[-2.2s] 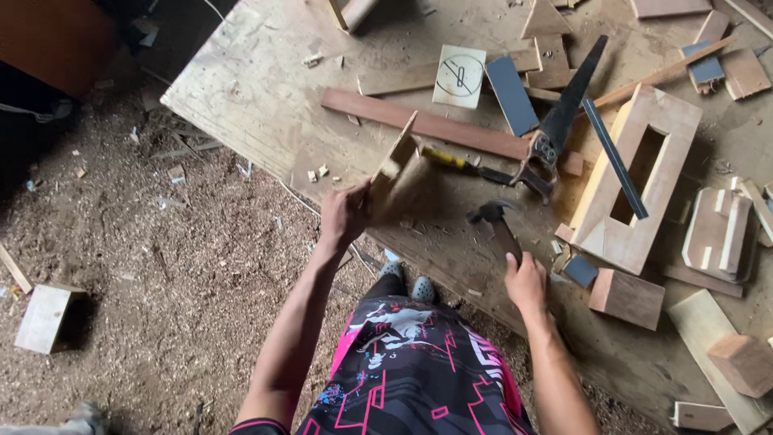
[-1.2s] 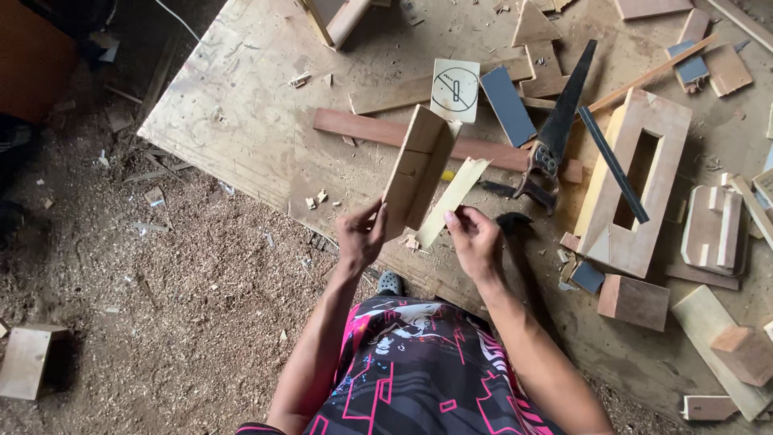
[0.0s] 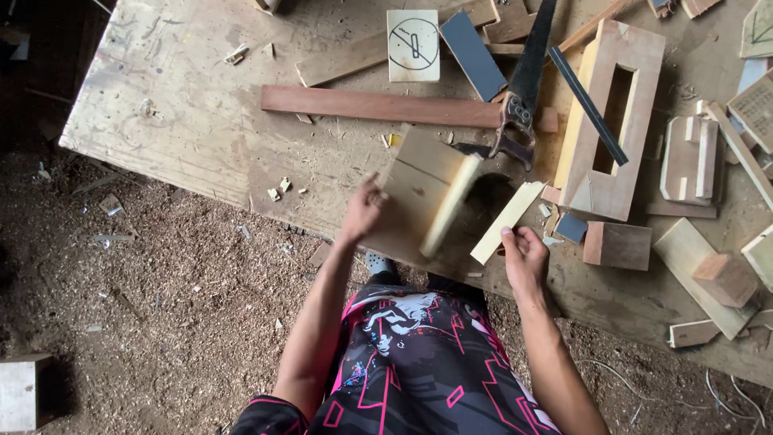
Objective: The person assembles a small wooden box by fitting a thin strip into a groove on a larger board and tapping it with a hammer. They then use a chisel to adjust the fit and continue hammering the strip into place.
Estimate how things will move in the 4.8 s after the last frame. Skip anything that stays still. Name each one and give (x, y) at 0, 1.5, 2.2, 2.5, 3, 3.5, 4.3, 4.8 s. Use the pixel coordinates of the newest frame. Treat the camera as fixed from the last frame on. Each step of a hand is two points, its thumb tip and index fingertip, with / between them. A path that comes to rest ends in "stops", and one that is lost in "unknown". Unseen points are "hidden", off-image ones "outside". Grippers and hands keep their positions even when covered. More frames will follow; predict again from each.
grooved wooden board with side rail: (425, 196) (382, 231) (443, 232) (447, 239) stops
thin pale wooden strip: (507, 222) (462, 201) (468, 209) (463, 230) (343, 236) (381, 226) (449, 198) (436, 199)
claw hammer with wooden handle: (498, 211) (498, 211) (498, 211) (498, 211) (507, 222) (520, 207) (553, 231) (517, 238)
left hand: (384, 195)/(384, 184) (338, 229)/(340, 220) (412, 218)/(395, 194) (420, 245)/(408, 211) (351, 255)/(349, 251) (374, 251)/(370, 248) (438, 208)/(436, 201) (429, 203)/(428, 199)
right hand: (507, 231)/(506, 233) (475, 209)/(471, 206) (486, 223)/(485, 209) (479, 233)/(473, 221) (493, 224)/(501, 218) (505, 217)/(519, 203) (533, 241)/(551, 233) (504, 245)/(516, 232)

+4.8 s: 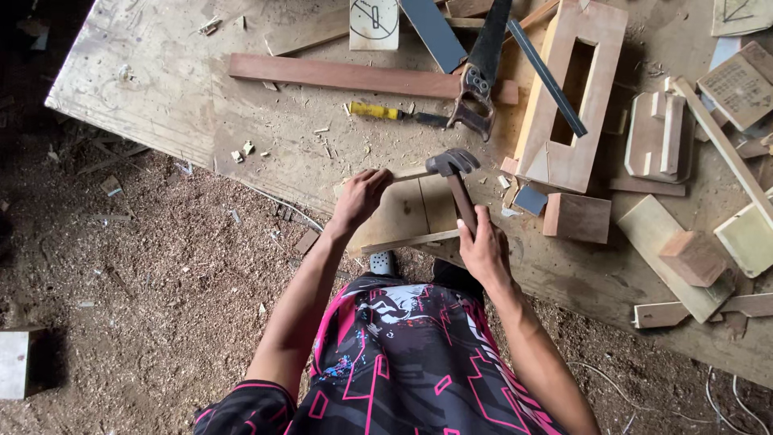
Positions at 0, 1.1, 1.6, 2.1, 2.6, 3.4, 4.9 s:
claw hammer with wooden handle: (467, 211) (451, 211) (449, 211) (469, 200) (466, 210) (448, 210) (463, 193)
right hand: (461, 223)/(473, 210) (448, 222)/(461, 209) (447, 221)/(456, 210) (466, 206)/(473, 205) (461, 216)/(469, 213) (443, 216)/(452, 209) (462, 195)/(469, 189)

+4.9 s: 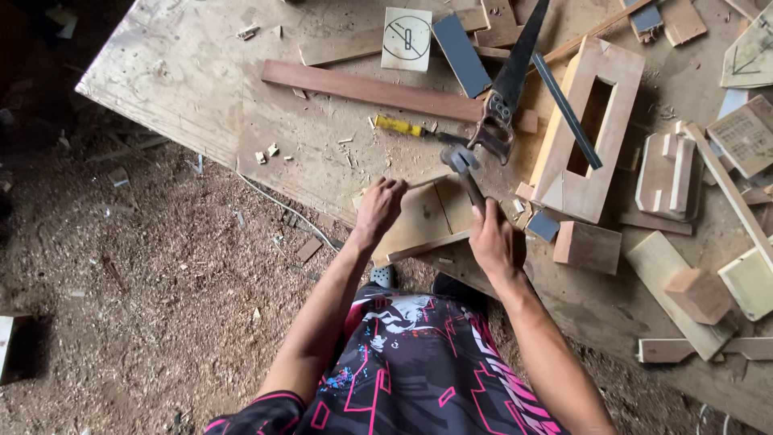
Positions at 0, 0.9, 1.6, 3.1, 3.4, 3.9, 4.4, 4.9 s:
grooved wooden board with side rail: (419, 217) (419, 217) (419, 217) (460, 185) (443, 179) (443, 192) (485, 205) (478, 194)
thin pale wooden strip: (415, 184) (411, 180) (409, 175) (471, 180) hidden hidden hidden hidden
claw hammer with wooden handle: (479, 205) (471, 201) (465, 190) (523, 262) (526, 263) (523, 266) (542, 266) (437, 223)
left hand: (400, 188)/(401, 184) (400, 186)/(399, 182) (400, 183)/(399, 182) (434, 215)/(433, 215) (395, 182)/(409, 185) (409, 198)/(404, 206) (450, 198)/(440, 194) (342, 201)/(346, 203)
right hand: (477, 208)/(484, 203) (464, 202)/(471, 200) (455, 195)/(466, 188) (518, 257)/(523, 257) (523, 257)/(527, 260) (519, 257)/(529, 258) (539, 258)/(542, 265) (439, 220)/(445, 227)

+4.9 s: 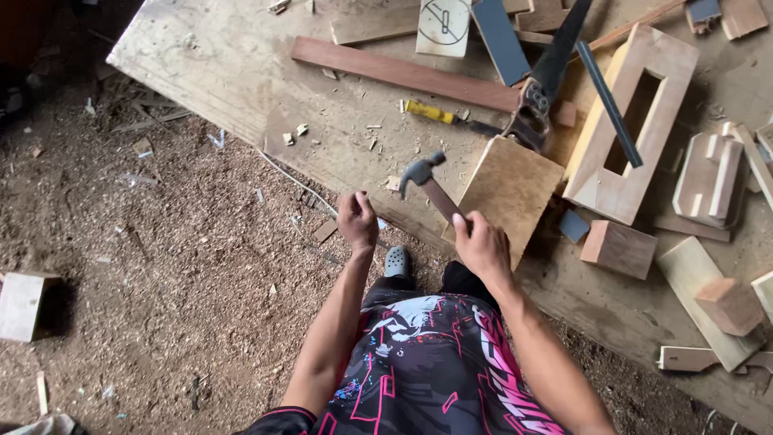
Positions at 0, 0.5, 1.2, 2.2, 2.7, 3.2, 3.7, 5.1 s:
claw hammer with wooden handle: (457, 220) (431, 188) (446, 239) (478, 246) (489, 221) (496, 182) (514, 124) (546, 47)
yellow-handled chisel: (453, 118) (453, 118) (453, 118) (402, 110) (415, 101) (407, 96) (412, 107) (411, 117)
left hand: (360, 191)/(364, 194) (378, 203)/(380, 196) (409, 143)/(407, 123) (413, 92)/(425, 87) (429, 93)/(435, 102) (415, 81)/(426, 101) (444, 99)/(436, 109) (445, 110)/(434, 111)
right hand: (459, 217)/(464, 223) (420, 183)/(424, 184) (438, 231)/(439, 237) (474, 233)/(466, 234) (483, 209)/(476, 212) (489, 172)/(484, 180) (494, 124)/(511, 128) (537, 51)/(548, 47)

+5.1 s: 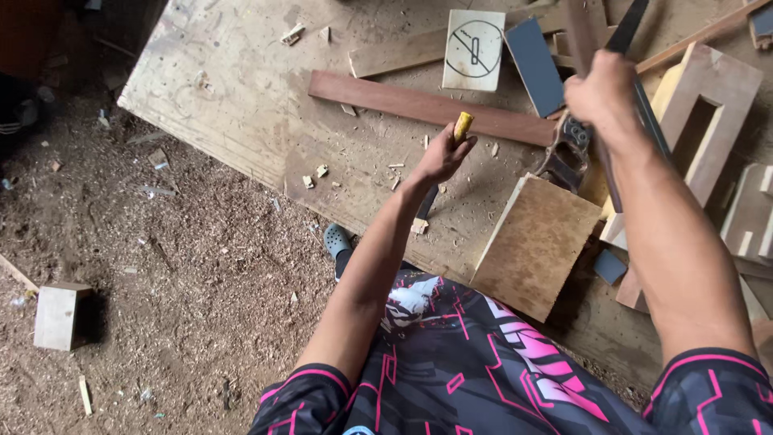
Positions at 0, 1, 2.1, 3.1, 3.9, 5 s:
claw hammer with wooden handle: (592, 79) (588, 163) (586, 148) (617, 122) (585, 136) (622, 184)
yellow-handled chisel: (443, 166) (457, 168) (458, 169) (459, 173) (455, 175) (403, 160)
left hand: (475, 139)/(463, 138) (495, 131)/(482, 130) (489, 154)/(481, 149) (486, 156)/(477, 152) (486, 156)/(478, 151) (422, 130)/(419, 126)
right hand: (581, 84)/(593, 78) (574, 178)/(587, 179) (589, 171)/(591, 159) (610, 138)/(625, 130) (591, 155)/(597, 142) (608, 197)/(619, 192)

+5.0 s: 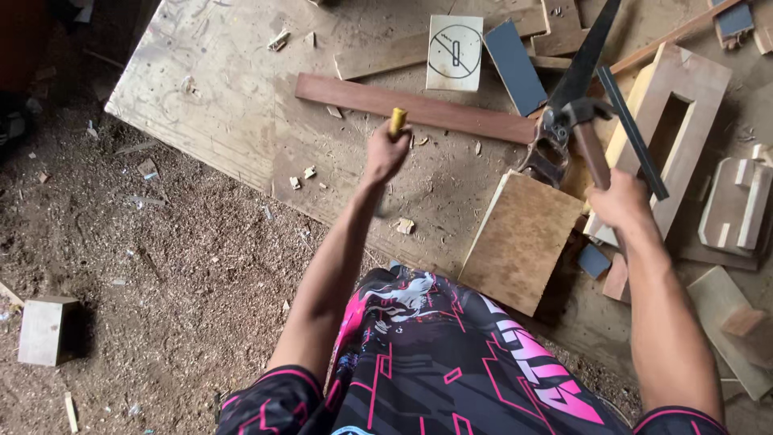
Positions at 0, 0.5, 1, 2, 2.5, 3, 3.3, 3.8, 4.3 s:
claw hammer with wooden handle: (601, 175) (534, 250) (505, 296) (496, 308) (489, 303) (480, 303) (471, 308) (467, 315) (465, 314)
yellow-handled chisel: (390, 160) (398, 216) (367, 223) (376, 210) (385, 152) (357, 229) (350, 242) (360, 245) (365, 237)
small pale wood chip: (405, 226) (401, 216) (398, 208) hidden hidden (422, 182) stops
left hand: (407, 130)/(404, 127) (431, 208)/(423, 213) (406, 235)/(404, 222) (413, 241)/(411, 227) (433, 170)/(418, 159) (407, 238)/(421, 220) (397, 251)/(411, 225) (404, 248)/(415, 227) (406, 227)/(405, 223)
right hand: (590, 189)/(600, 184) (515, 253)/(528, 260) (488, 295)/(498, 307) (480, 309)/(488, 316) (471, 304)/(483, 308) (465, 308)/(475, 316) (459, 307)/(472, 305) (452, 311)/(459, 310) (453, 312)/(456, 309)

